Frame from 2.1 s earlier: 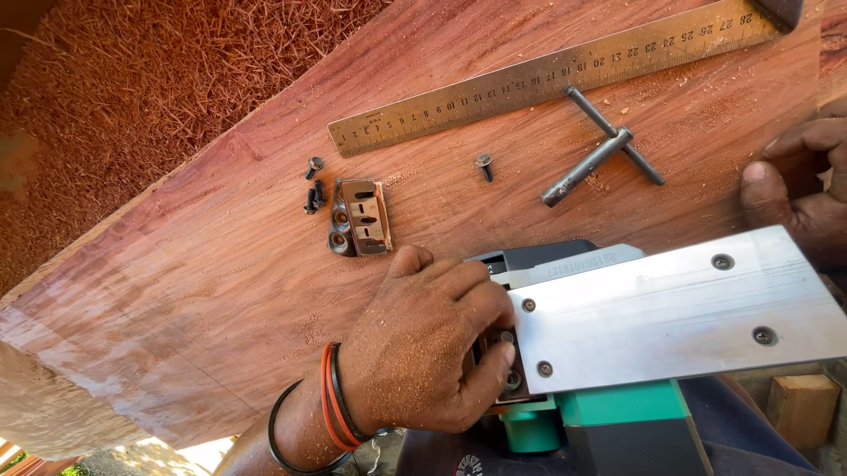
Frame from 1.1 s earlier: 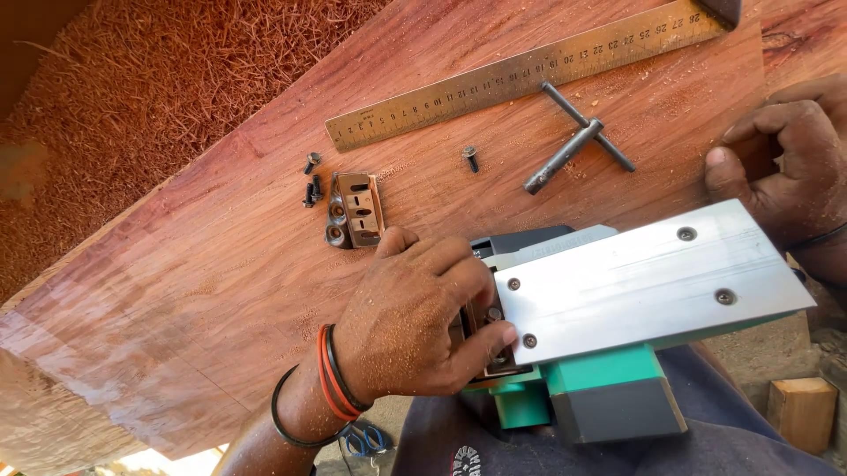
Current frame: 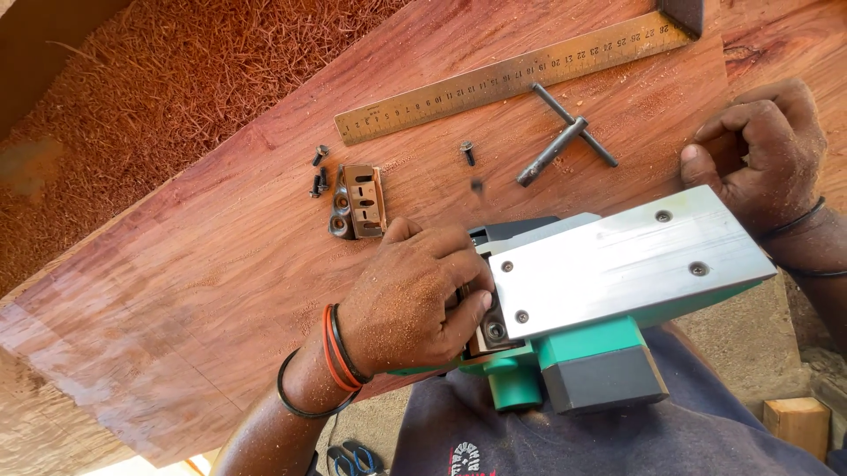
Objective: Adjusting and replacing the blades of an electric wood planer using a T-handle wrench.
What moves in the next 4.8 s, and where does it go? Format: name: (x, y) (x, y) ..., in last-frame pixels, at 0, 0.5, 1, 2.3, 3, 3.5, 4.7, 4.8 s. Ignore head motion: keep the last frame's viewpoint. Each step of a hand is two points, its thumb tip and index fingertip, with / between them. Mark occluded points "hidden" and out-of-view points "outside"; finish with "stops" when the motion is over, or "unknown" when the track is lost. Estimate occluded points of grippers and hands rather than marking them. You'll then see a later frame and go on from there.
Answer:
short black bolt: (476, 186) (453, 141) stops
left hand: (482, 304)/(480, 297) (431, 189)/(426, 184) (477, 290)/(483, 277) (490, 285)/(478, 270) (489, 285)/(480, 268) (486, 283)/(479, 268) (486, 279)/(481, 267) (496, 277)/(477, 268)
right hand: (693, 149)/(722, 143) (697, 148)/(726, 138) (701, 146)/(727, 136) (702, 136)/(728, 131) (707, 136)/(737, 127) (708, 137)/(742, 125) stops

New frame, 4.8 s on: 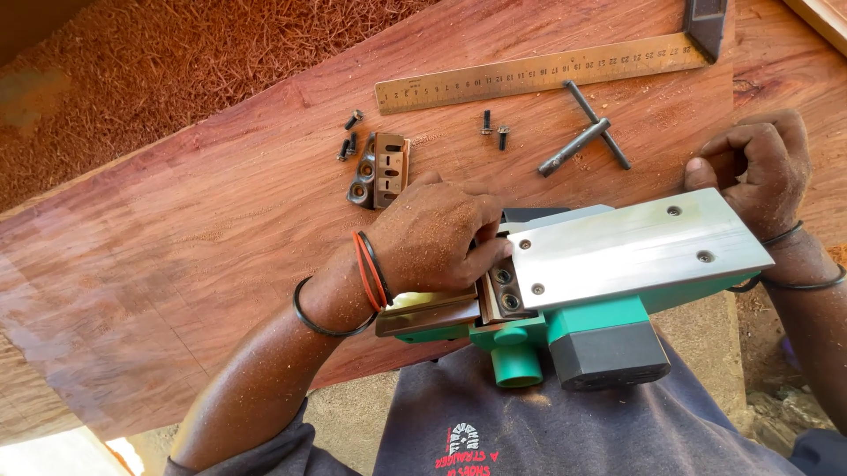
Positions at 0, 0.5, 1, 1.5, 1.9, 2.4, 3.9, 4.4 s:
left hand: (502, 253)/(483, 245) (499, 249)/(482, 242) (480, 249)/(485, 242) (498, 246)/(477, 241) stops

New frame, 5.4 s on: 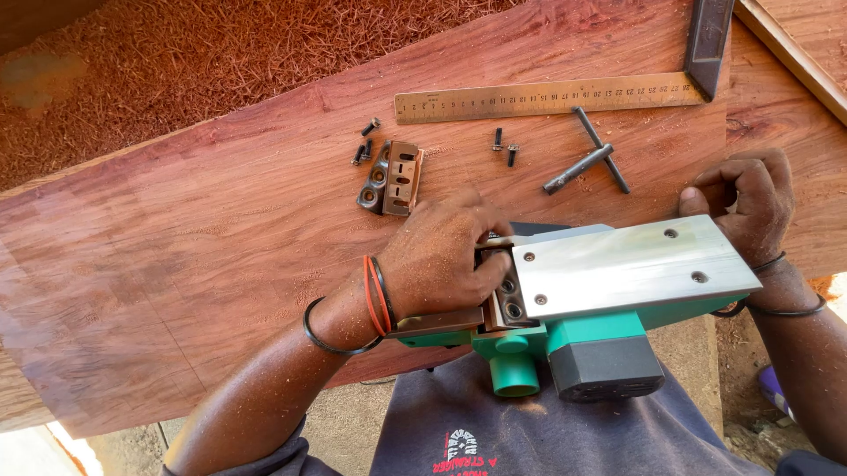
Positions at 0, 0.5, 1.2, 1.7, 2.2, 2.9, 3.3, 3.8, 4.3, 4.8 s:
short black bolt: hidden hidden hidden (503, 260) (500, 261) hidden hidden hidden hidden (510, 186)
left hand: (504, 260)/(490, 254) (504, 258)/(493, 249) (512, 259)/(492, 240) (505, 257)/(496, 234) (486, 251)/(492, 242) (507, 262)/(502, 248) (514, 264)/(496, 240) (502, 265)/(500, 258) (510, 263)/(493, 252) (488, 234)/(494, 224)

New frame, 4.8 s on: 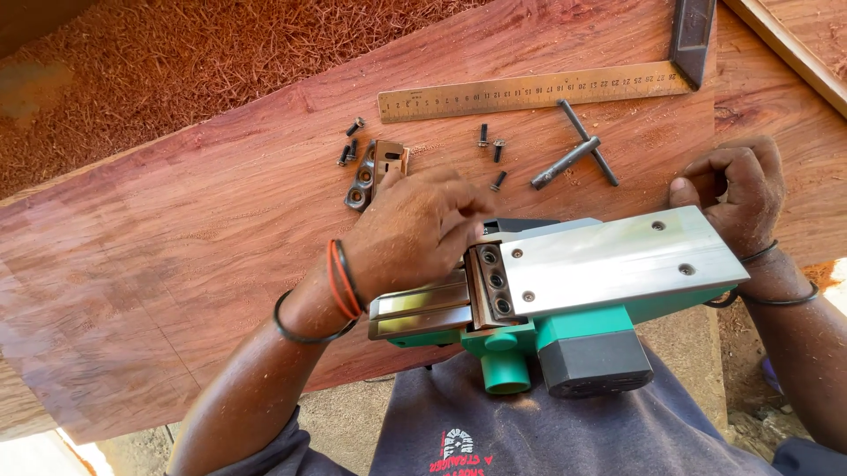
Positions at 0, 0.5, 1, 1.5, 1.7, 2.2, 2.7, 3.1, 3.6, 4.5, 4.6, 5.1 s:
short black bolt: (499, 180) (527, 182) stops
dark three-hole blade clamp plate: (494, 280) (495, 284) (498, 273) (516, 143) (538, 98) (521, 119) stops
left hand: (476, 229)/(482, 219) (501, 325)/(495, 285) (483, 320)/(483, 308) (505, 187)/(496, 174) (538, 130)/(528, 125) (486, 346)/(494, 300) (472, 352)/(487, 322) (477, 360)/(482, 331) (503, 326)/(493, 286) (514, 303)/(504, 297) (517, 306)/(508, 301) (500, 325)/(484, 278)

